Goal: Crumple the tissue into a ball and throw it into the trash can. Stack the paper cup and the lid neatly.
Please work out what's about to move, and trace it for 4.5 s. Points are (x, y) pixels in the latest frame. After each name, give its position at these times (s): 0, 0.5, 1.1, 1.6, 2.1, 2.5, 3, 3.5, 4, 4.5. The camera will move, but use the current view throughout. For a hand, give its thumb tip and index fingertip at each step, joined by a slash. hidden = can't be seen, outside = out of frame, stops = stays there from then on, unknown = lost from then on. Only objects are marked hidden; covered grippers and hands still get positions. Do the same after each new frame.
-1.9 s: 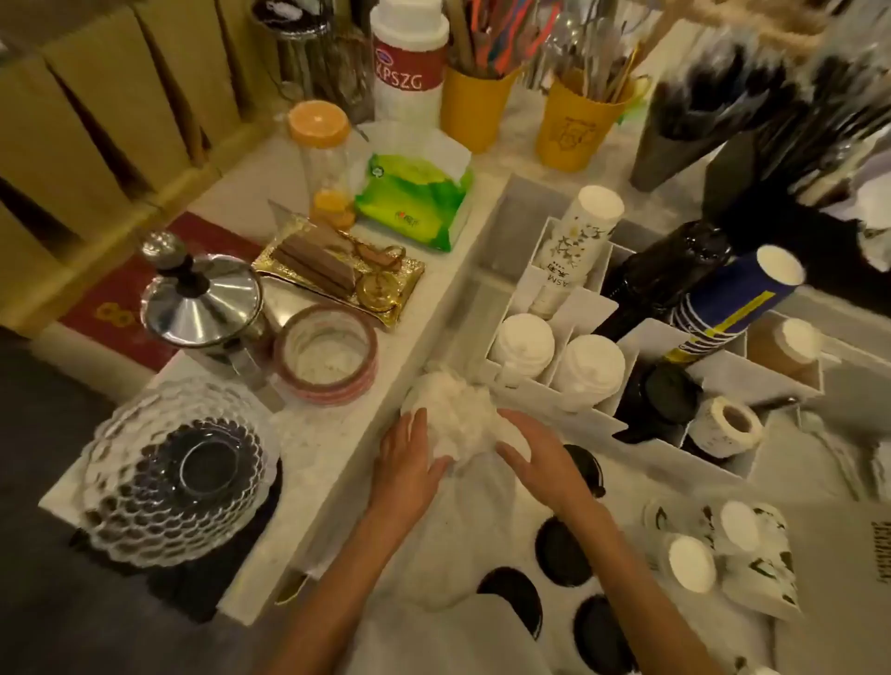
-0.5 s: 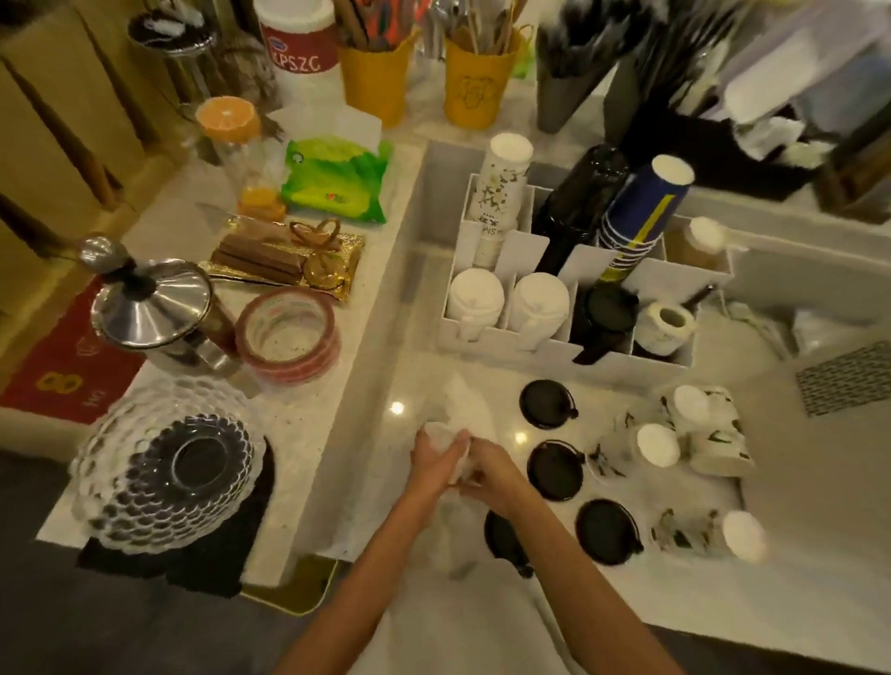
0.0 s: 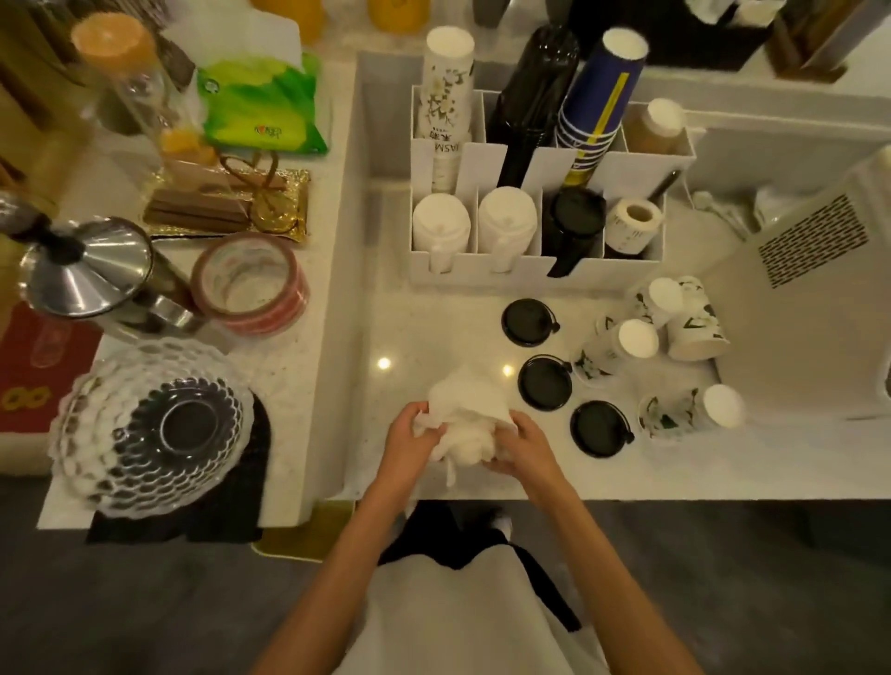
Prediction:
white tissue: (466, 418) (399, 572) outside outside (186, 608) (266, 534) (310, 522) stops
left hand: (442, 421)/(442, 404) (396, 557)/(381, 531) outside/(279, 669) outside (157, 626)/(161, 625) (249, 550)/(257, 540) (301, 528)/(302, 514) (269, 542)/(274, 537) (168, 655)/(190, 619) (387, 627)/(400, 590)
right hand: (490, 427)/(489, 414) (407, 629)/(385, 572) outside outside (195, 606)/(189, 594) (265, 530)/(263, 519) (315, 519)/(312, 510) (297, 534)/(293, 517) (232, 609)/(232, 601) (526, 619)/(519, 594)

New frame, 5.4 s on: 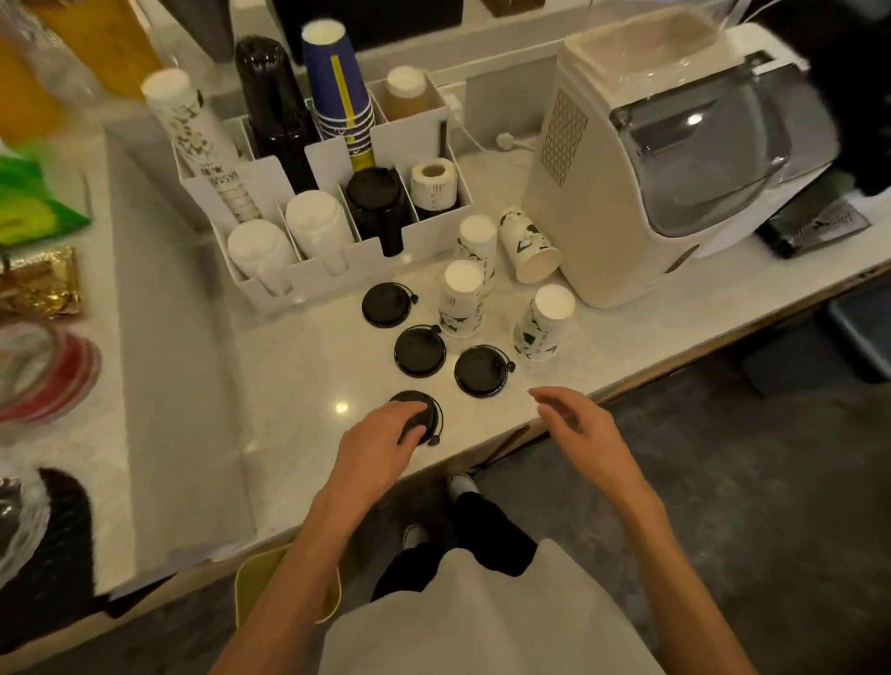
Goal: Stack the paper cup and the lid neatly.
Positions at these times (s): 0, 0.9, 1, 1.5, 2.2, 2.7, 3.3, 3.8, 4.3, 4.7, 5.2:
white leaf-print paper cup: (461, 295) (459, 294) (459, 293) (357, 310) (339, 358) (346, 355) (352, 366) (356, 380) (357, 379) (367, 374) (370, 367)
white leaf-print paper cup: (476, 245) (476, 245) (476, 245) (476, 245) (476, 245) (471, 252) (318, 302) (336, 345) (336, 343) (352, 337) (352, 337)
left hand: (421, 427)/(423, 399) (463, 325)/(448, 300) (469, 324)/(448, 295) (390, 336)/(355, 311) (368, 374)/(327, 367) (371, 375)/(326, 361) (369, 369)/(328, 357) (368, 366)/(328, 359) (369, 369)/(329, 361) (379, 367)/(333, 358) (386, 359)/(332, 357)
right hand: (539, 407)/(526, 392) (457, 294)/(456, 257) (457, 292)/(454, 255) (360, 305)/(336, 268) (404, 258)/(396, 238) (459, 243)/(470, 214) (323, 298)/(272, 263) (338, 351)/(299, 319) (327, 358)/(309, 316) (353, 307)/(343, 283) (503, 237)/(525, 228)

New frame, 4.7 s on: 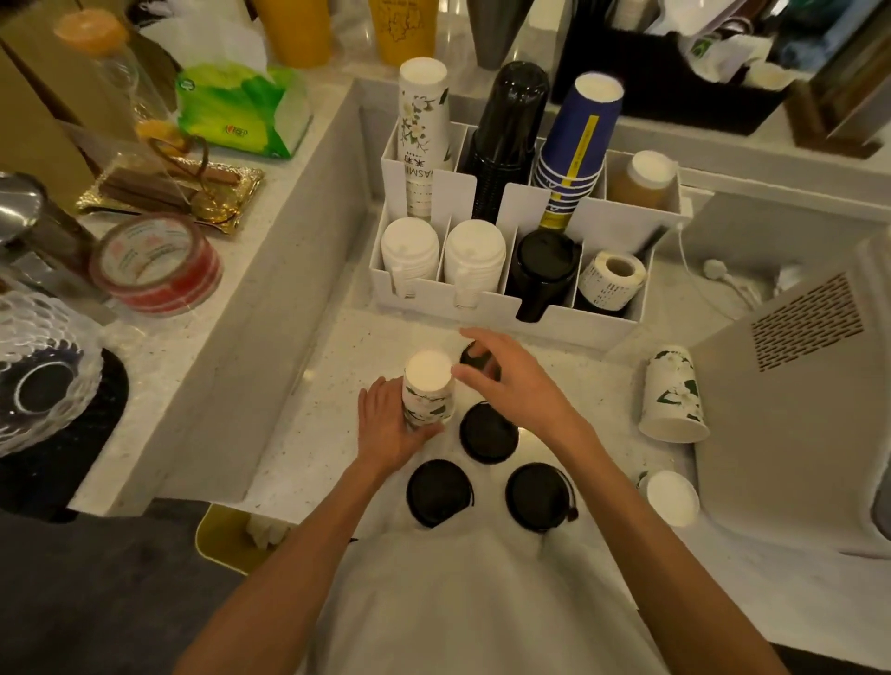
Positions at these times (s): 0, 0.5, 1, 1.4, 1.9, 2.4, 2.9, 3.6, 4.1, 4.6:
white leaf-print paper cup: (672, 395) (654, 399) (642, 363) (448, 344) (437, 387) (441, 384) (443, 391) stops
white leaf-print paper cup: (667, 498) (667, 498) (667, 498) (667, 498) (667, 498) (667, 498) (667, 498) (642, 494) (537, 349) (421, 362)
right hand: (454, 367)/(460, 333) (651, 375)/(683, 379) (629, 358)/(686, 303) (430, 372)/(455, 281) (431, 409)/(433, 342) (425, 398)/(444, 343) (447, 401)/(473, 331) (629, 490)/(655, 441) (523, 353)/(522, 271) (442, 361)/(398, 297)

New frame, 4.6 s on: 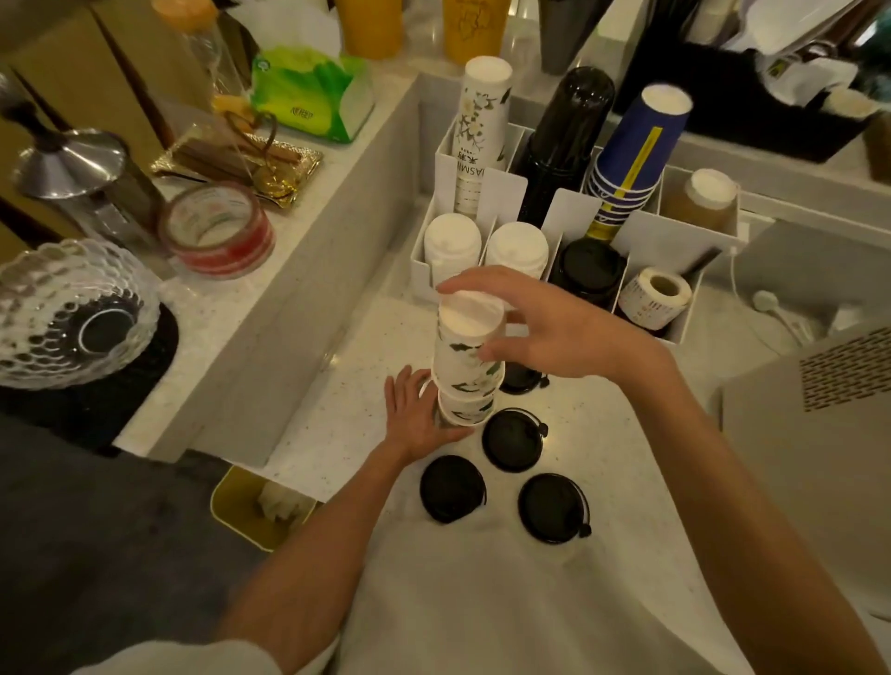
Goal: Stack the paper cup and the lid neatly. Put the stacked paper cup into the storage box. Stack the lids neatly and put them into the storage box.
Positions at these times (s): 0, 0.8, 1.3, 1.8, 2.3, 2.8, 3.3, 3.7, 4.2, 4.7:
white leaf-print paper cup: (468, 344) (467, 379) (469, 379) (469, 366) outside outside (487, 62) (484, 79) stops
left hand: (472, 426)/(438, 369) (472, 425)/(442, 376) (469, 423)/(438, 372) (424, 417)/(428, 371) (420, 234)/(438, 234) (419, 246)/(429, 241) (416, 244)/(425, 236) (417, 247)/(426, 237) (418, 246)/(428, 234) (387, 386)/(404, 369)
right hand: (477, 354)/(442, 285) (483, 389)/(451, 342) (453, 421)/(480, 355) (448, 411)/(479, 347) (486, 61)/outside (456, 55)/(519, 16) (460, 110)/(514, 65) (459, 128)/(512, 86) (458, 136)/(509, 91) (467, 350)/(463, 343)

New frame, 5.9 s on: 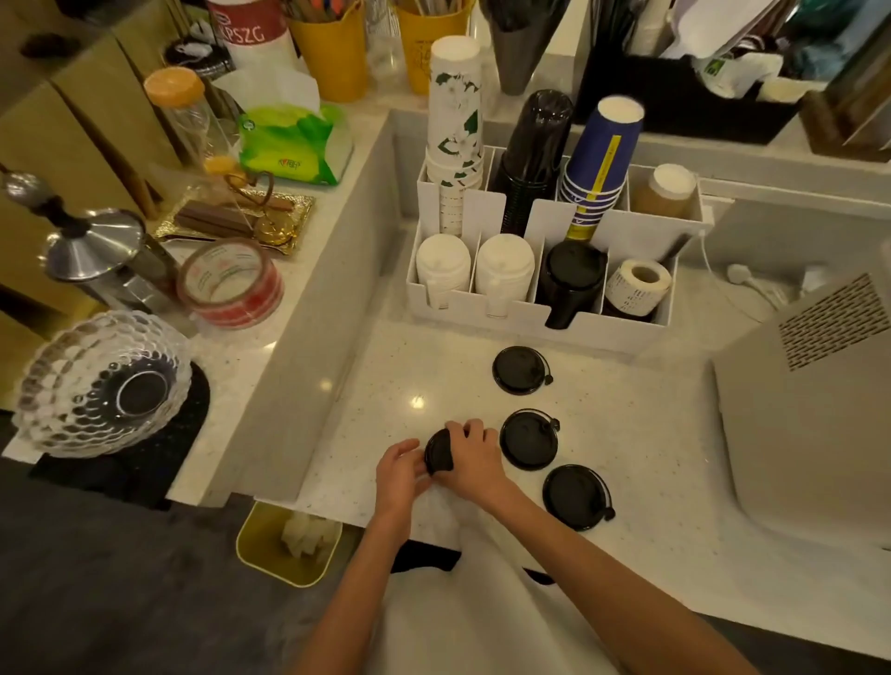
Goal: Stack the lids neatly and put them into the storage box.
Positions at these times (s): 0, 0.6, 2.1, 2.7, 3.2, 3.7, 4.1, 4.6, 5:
black plastic cup lid: (441, 451) (482, 448) (484, 416) hidden hidden hidden hidden hidden hidden
black plastic cup lid: (529, 438) (529, 438) (483, 413) (482, 417) (468, 418) (457, 420) hidden hidden hidden
black plastic cup lid: (519, 369) (519, 369) (519, 369) (519, 369) (514, 369) (502, 375) (471, 418) (468, 424) (476, 423)
left hand: (419, 458)/(420, 443) (461, 420)/(487, 412) (455, 382)/(488, 378) (469, 387)/(488, 382) (446, 390)/(472, 380) (432, 391)/(458, 380) (456, 388)/(478, 376) (455, 394)/(478, 384) (459, 389)/(485, 382)
right hand: (434, 468)/(452, 422) (463, 455)/(475, 420) (464, 431)/(497, 389) (462, 420)/(499, 401) (516, 374)/(518, 335) (492, 394)/(503, 343) (464, 436)/(476, 377) (459, 440)/(475, 384) (520, 383)/(527, 355)

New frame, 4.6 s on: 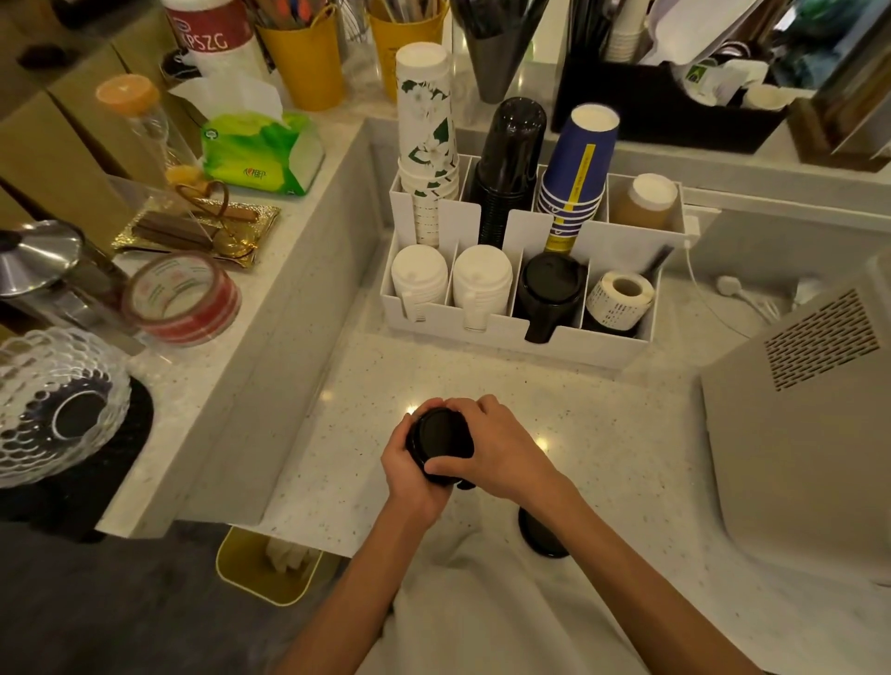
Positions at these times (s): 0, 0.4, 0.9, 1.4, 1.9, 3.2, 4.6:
black plastic cup lid: (542, 534) (542, 534) (550, 521) (464, 447) (460, 450) (538, 350) (538, 253)
left hand: (420, 414)/(447, 402) (425, 409)/(453, 401) (429, 415)/(457, 407) (433, 415)/(464, 408) (434, 416)/(464, 409) (412, 328)/(420, 323) (386, 268)/(397, 269)
right hand: (423, 463)/(444, 402) (488, 404)/(498, 372) (550, 550)/(546, 484) (450, 465)/(469, 399) (443, 465)/(470, 405) (520, 382)/(542, 328) (530, 290)/(571, 238)

